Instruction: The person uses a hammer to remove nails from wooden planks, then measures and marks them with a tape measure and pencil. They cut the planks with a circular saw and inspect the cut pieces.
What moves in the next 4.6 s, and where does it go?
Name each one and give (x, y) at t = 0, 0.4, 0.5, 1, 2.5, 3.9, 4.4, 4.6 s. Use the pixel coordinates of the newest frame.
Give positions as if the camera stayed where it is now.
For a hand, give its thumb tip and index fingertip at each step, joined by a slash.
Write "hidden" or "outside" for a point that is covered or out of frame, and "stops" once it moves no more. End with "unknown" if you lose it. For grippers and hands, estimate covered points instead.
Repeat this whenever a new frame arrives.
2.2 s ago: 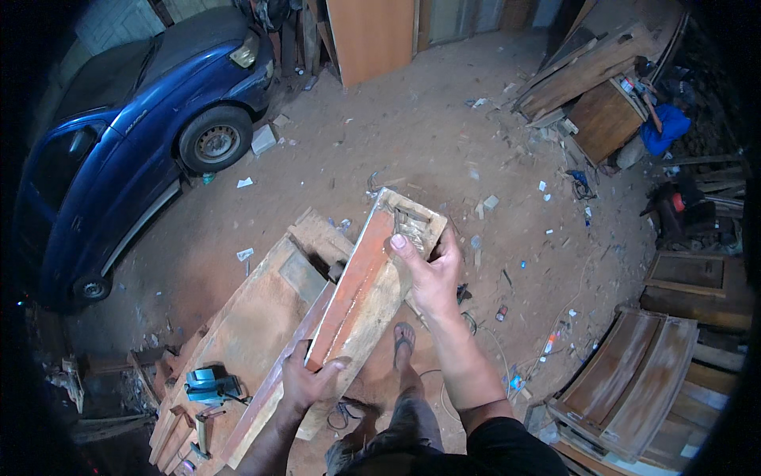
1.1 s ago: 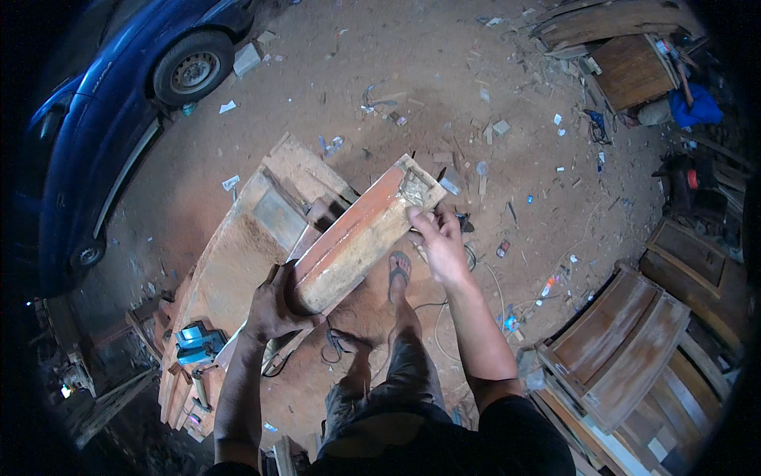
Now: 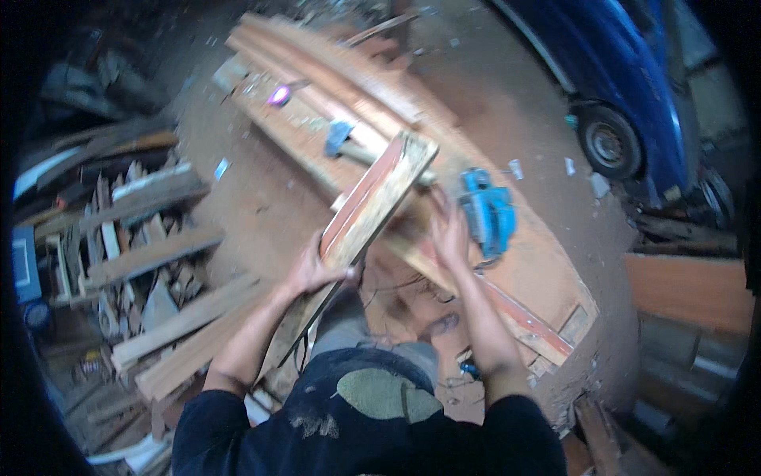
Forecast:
wooden plank with a red stripe and rough pale side: (351, 238) (310, 225) (308, 222) (322, 239) (332, 240) (314, 234) (356, 246) (420, 281)
hatchet-style hammer with a wooden handle: (357, 151) (353, 150) (350, 154) (433, 230) (412, 217) (443, 225) (430, 185) (430, 185)
left hand: (356, 272)/(335, 230) (314, 214)/(310, 203) (308, 214)/(305, 207) (329, 230)/(325, 230) (330, 256)/(319, 233) (316, 236)/(305, 230) (334, 258)/(327, 227) (391, 293)/(396, 254)
right hand: (439, 221)/(453, 203) (385, 183)/(388, 172) (374, 197)/(378, 184) (426, 290)/(441, 282) (403, 229)/(416, 234) (432, 218)/(447, 217) (469, 235)/(473, 226) (519, 308)/(523, 297)

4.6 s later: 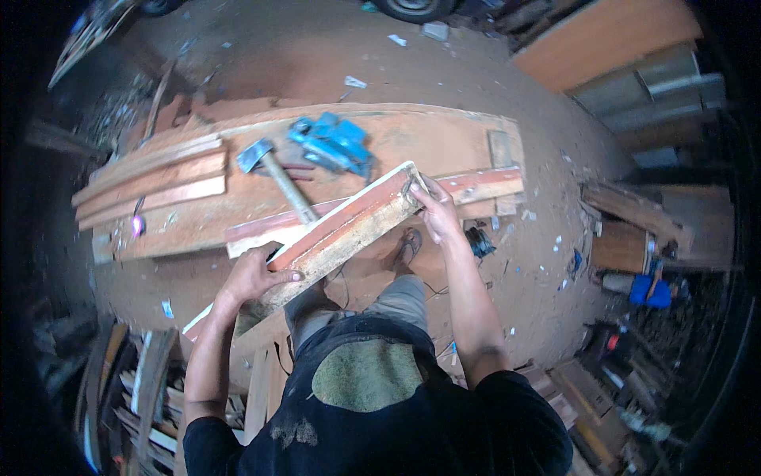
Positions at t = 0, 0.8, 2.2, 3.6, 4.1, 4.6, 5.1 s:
wooden plank with a red stripe and rough pale side: (312, 250) (520, 181) (500, 161) (469, 191) stops
hatchet-style hammer with a wooden handle: (277, 174) hidden hidden (366, 186) (544, 211) (535, 206) (473, 166)
left hand: (302, 278)/(284, 248) (508, 186)/(508, 172) (497, 171)/(490, 150) (382, 232)/(366, 219) (476, 209)/(468, 174) (473, 209)/(464, 175) (466, 211)/(461, 175)
right hand: (415, 187)/(414, 175) (558, 199)/(549, 195) (458, 243)/(459, 244) (428, 224)/(409, 217) (531, 208)/(535, 209) (524, 204)/(531, 202) (483, 177)/(481, 166)

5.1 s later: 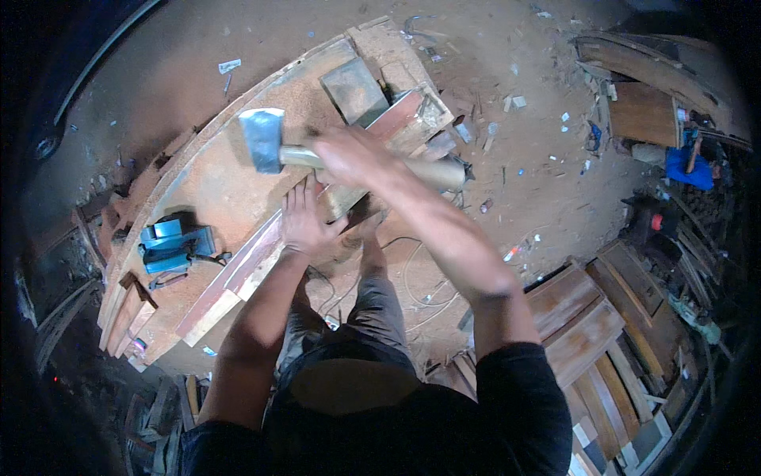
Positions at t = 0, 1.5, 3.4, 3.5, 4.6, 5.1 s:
wooden plank with a red stripe and rough pale side: (333, 196) (370, 151) (369, 158) (368, 157) (378, 179) (372, 167)
hatchet-style hammer with a wooden handle: (315, 155) (289, 118) stops
teal and silver circular saw: (446, 173) (446, 173) (490, 201) (487, 200) (476, 199) (467, 185)
left hand: (344, 218)/(310, 173) (372, 197)/(336, 139) (377, 186)/(350, 137) (378, 187)/(350, 137) (379, 202)/(374, 151) (369, 193)/(365, 141)
right hand: (329, 172)/(321, 152) (431, 183)/(433, 183) (479, 244)/(487, 225) (476, 242)/(484, 223) (476, 245)/(482, 224) (462, 241)/(469, 218)

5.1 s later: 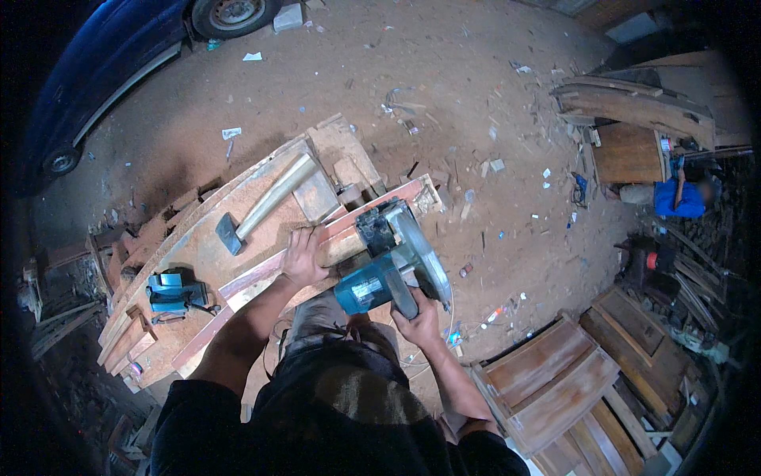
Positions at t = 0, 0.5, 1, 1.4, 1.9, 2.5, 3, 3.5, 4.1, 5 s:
wooden plank with a red stripe and rough pale side: (327, 248) (325, 241) (322, 237) (316, 233) (282, 268) (320, 240) (310, 244) (304, 245) (318, 229) (151, 397)
teal and silver circular saw: (392, 264) (386, 254) (382, 241) (379, 233) (379, 228) (445, 288) (427, 261) (409, 246) stops
left hand: (327, 268)/(319, 226) (331, 265)/(315, 228) (324, 258)/(313, 230) (330, 266)/(322, 231) (321, 260)/(317, 232) (322, 267)/(299, 228) (311, 273)/(293, 234) (305, 277)/(285, 228) (324, 279)/(295, 222) (149, 407)/(136, 387)
right hand: (392, 310)/(400, 291) (383, 300)/(392, 285) (368, 293)/(382, 268) (359, 282)/(374, 253) (352, 270)/(364, 241) (437, 321)/(449, 300) (420, 252)/(428, 243) (388, 258)/(401, 249) (374, 285)/(384, 264) (198, 415)/(194, 396)

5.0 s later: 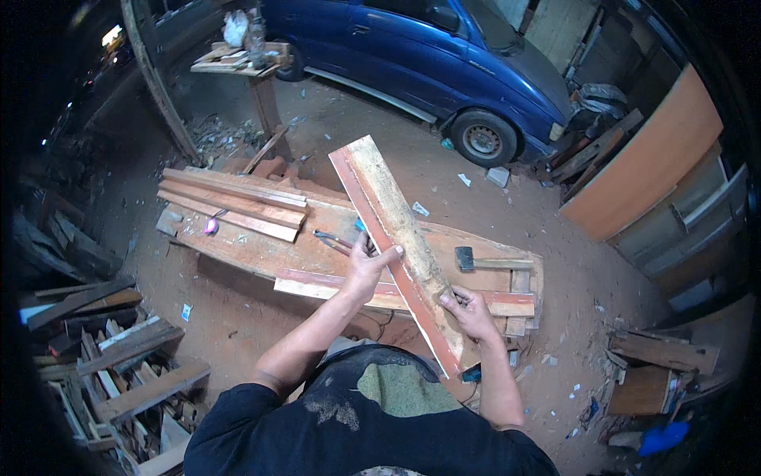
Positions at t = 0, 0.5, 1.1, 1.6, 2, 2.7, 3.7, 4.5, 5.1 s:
wooden plank with a red stripe and rough pale side: (398, 250) (364, 261) (324, 265) (309, 265) (295, 256) (291, 275) (306, 321) (253, 271) (247, 279)
hatchet-style hammer with a wooden handle: (487, 262) (487, 262) (487, 262) (487, 262) (487, 262) (487, 262) (481, 268) (330, 258) (290, 268)
left hand: (401, 249)/(387, 229) (343, 237)/(337, 228) (282, 237)/(295, 232) (265, 245)/(278, 234) (241, 238)/(256, 224) (178, 247)/(199, 231) (213, 358)/(220, 351) (176, 296)/(183, 292) (171, 301)/(178, 298)
right hand: (442, 298)/(438, 290) (414, 292)/(411, 286) (401, 320)/(405, 292) (391, 330)/(393, 306) (383, 317)/(383, 291) (398, 308)/(397, 298) (482, 273)/(483, 264) (334, 266)/(336, 258) (293, 269)/(301, 265)

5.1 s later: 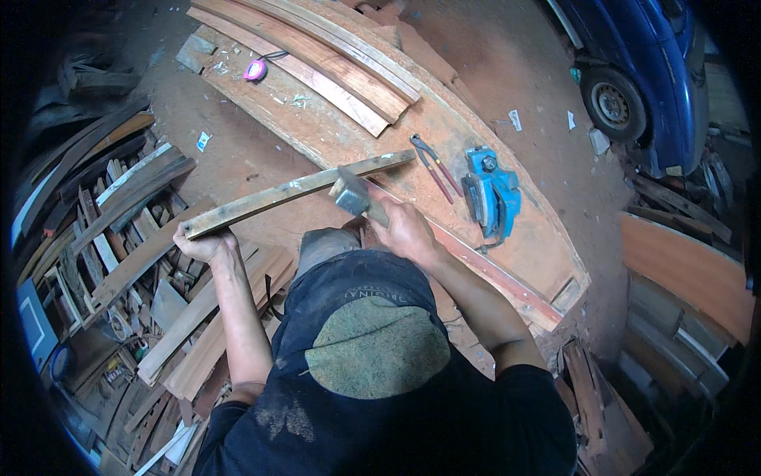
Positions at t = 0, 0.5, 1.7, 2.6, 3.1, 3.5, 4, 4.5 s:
hatchet-style hammer with a wooden handle: (371, 208) (392, 195) (440, 195) (426, 201) (387, 179) (399, 167) (446, 181) (419, 202)
right hand: (376, 214)/(386, 205) (391, 200)/(400, 198) (434, 165)/(430, 173) (417, 176)/(416, 184) (381, 195)/(390, 161) (383, 187)/(392, 154) (429, 170)/(434, 170) (415, 176)/(413, 184)

